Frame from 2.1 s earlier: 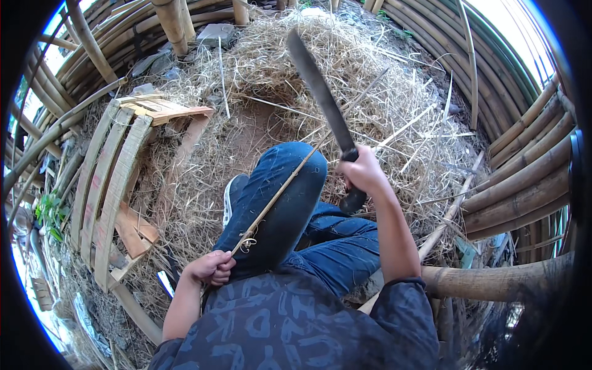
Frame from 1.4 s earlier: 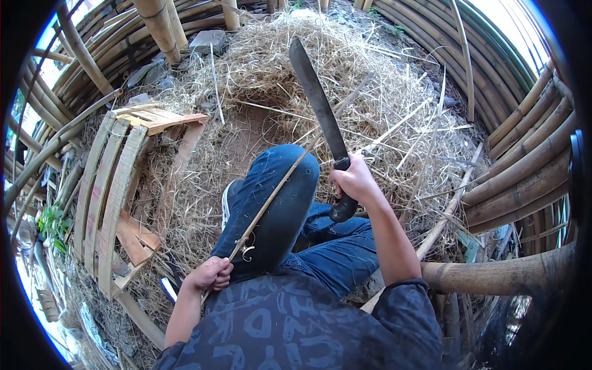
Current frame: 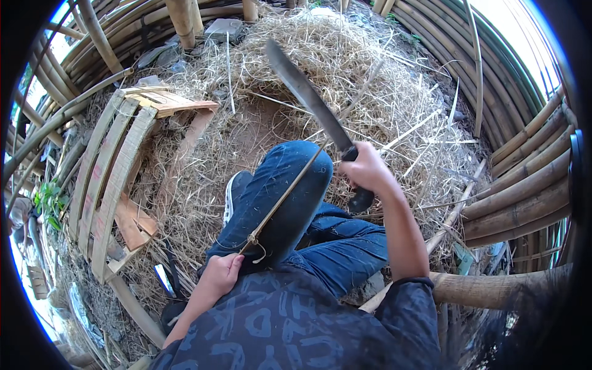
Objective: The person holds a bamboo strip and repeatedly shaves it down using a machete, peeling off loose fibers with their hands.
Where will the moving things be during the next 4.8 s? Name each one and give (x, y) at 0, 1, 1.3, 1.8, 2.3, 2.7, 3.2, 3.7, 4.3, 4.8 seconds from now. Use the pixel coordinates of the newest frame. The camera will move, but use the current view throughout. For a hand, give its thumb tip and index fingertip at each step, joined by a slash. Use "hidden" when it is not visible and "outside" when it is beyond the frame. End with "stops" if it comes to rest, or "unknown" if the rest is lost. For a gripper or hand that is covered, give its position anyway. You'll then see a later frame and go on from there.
black-handled machete: (328, 120) (358, 117) (360, 119) (363, 123) (358, 119) (313, 150) (300, 167) (308, 170) (308, 162) (301, 168)
long thin bamboo strip: (297, 179) (296, 185) (297, 185) (298, 186) (296, 185) (295, 184) (293, 185) (286, 183) (283, 186) (282, 190)
left hand: (241, 257)/(237, 268) (238, 249)/(233, 255) (238, 248)/(233, 255) stops
right hand: (343, 165)/(344, 163) (357, 159)/(361, 159) (358, 163)/(362, 164) (358, 169)/(364, 165) (355, 169)/(359, 165) (329, 204)/(334, 198) (317, 225)/(314, 218) (313, 228)/(317, 221) (318, 217)/(317, 206) (315, 220)/(313, 209)

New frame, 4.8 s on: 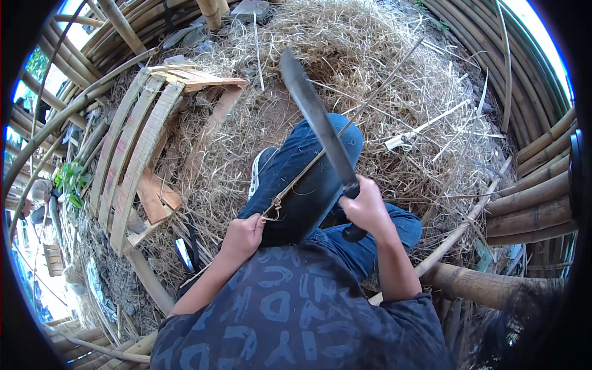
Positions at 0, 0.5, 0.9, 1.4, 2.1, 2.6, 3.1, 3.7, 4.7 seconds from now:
black-handled machete: (331, 143) (318, 156) (303, 168) (351, 130) (319, 157) (323, 145) (330, 144) (313, 169) (296, 187)
right hand: (343, 197)/(342, 186) (336, 211)/(332, 199) (328, 215)/(330, 200) (358, 187)/(359, 180) (341, 210)/(338, 196) (342, 195)/(341, 184) (343, 199)/(341, 190) (331, 227)/(329, 218) (328, 230)/(326, 221)

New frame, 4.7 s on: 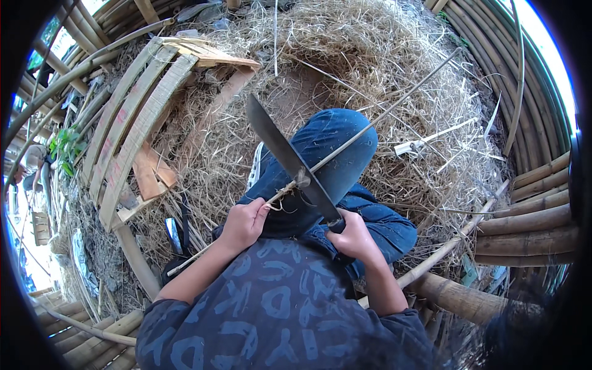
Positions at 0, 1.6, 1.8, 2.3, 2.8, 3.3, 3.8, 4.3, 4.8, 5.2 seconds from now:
black-handled machete: (303, 179) (304, 183) (330, 156) (403, 86) (408, 99) (406, 108) (401, 115) (391, 112) (380, 126) (372, 137)
left hand: (268, 204)/(261, 212) (268, 202)/(263, 210) (268, 203)/(261, 212) (255, 223)/(247, 232) (258, 218)/(249, 228) stops
right hand: (330, 227)/(329, 217) (331, 233)/(328, 220) (341, 215)/(339, 202) (402, 135)/(406, 135) (402, 144)/(405, 143) (399, 156)/(403, 156) (396, 169)/(402, 167) (388, 166)/(391, 166) (375, 186)/(381, 182) (367, 199)/(372, 196)

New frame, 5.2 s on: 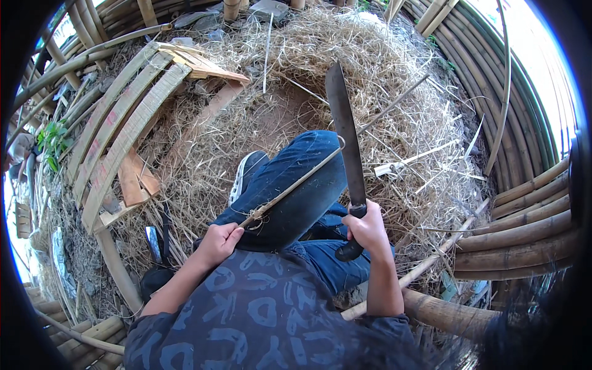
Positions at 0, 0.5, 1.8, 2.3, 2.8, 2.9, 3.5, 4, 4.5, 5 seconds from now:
black-handled machete: (352, 159) (396, 151) hidden (328, 154) (356, 136) (369, 139) (335, 151) (289, 164) (320, 154) (314, 151)
long thin bamboo strip: (297, 184) (316, 195) (317, 170) (314, 164) (317, 170) (318, 170) (316, 171) (321, 165) (315, 167) (323, 165)
left hand: (240, 229)/(232, 240) (253, 222)/(245, 228) (250, 212)/(246, 220) (253, 211)/(247, 220) (257, 210)/(248, 218) (257, 209)/(251, 216) (256, 209)/(251, 216) (255, 210)/(250, 216) stops
right hand: (345, 219)/(350, 215) (376, 207)/(383, 205) unknown

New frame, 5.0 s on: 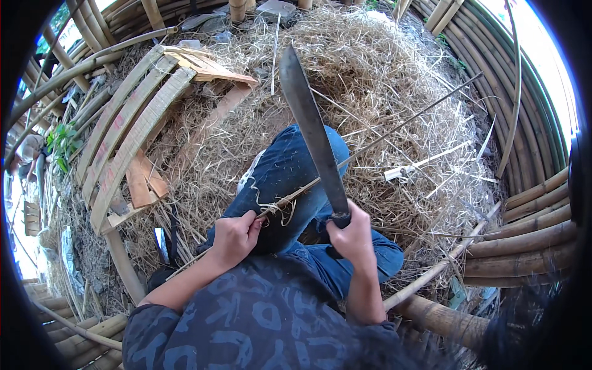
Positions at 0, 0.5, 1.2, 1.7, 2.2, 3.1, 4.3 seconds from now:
black-handled machete: (323, 155) (301, 163) (299, 166) (293, 176) (286, 184) (292, 189) (298, 182)
long thin bamboo strip: (331, 170) (329, 174) (327, 175) (326, 176) (325, 177) (329, 179) (321, 180)
right hand: (333, 218)/(336, 209) (316, 224)/(317, 212) (311, 235)/(310, 227) (309, 240)/(308, 230) (308, 246)/(308, 236) stops

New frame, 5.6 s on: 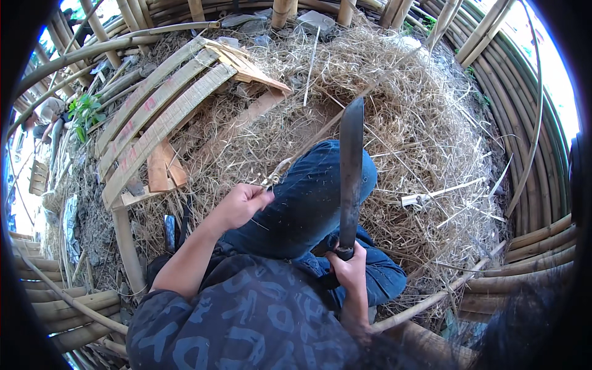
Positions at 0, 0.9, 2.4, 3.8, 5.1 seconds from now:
black-handled machete: hidden (411, 193) (421, 213) (378, 171) (367, 146)
long thin bamboo strip: (301, 151) (361, 160) (374, 165) (348, 190) (346, 189)
left hand: (272, 185)/(259, 210) (311, 207)/(292, 226) (320, 206)/(298, 224) (282, 220)/(272, 232) (278, 217)/(267, 235)

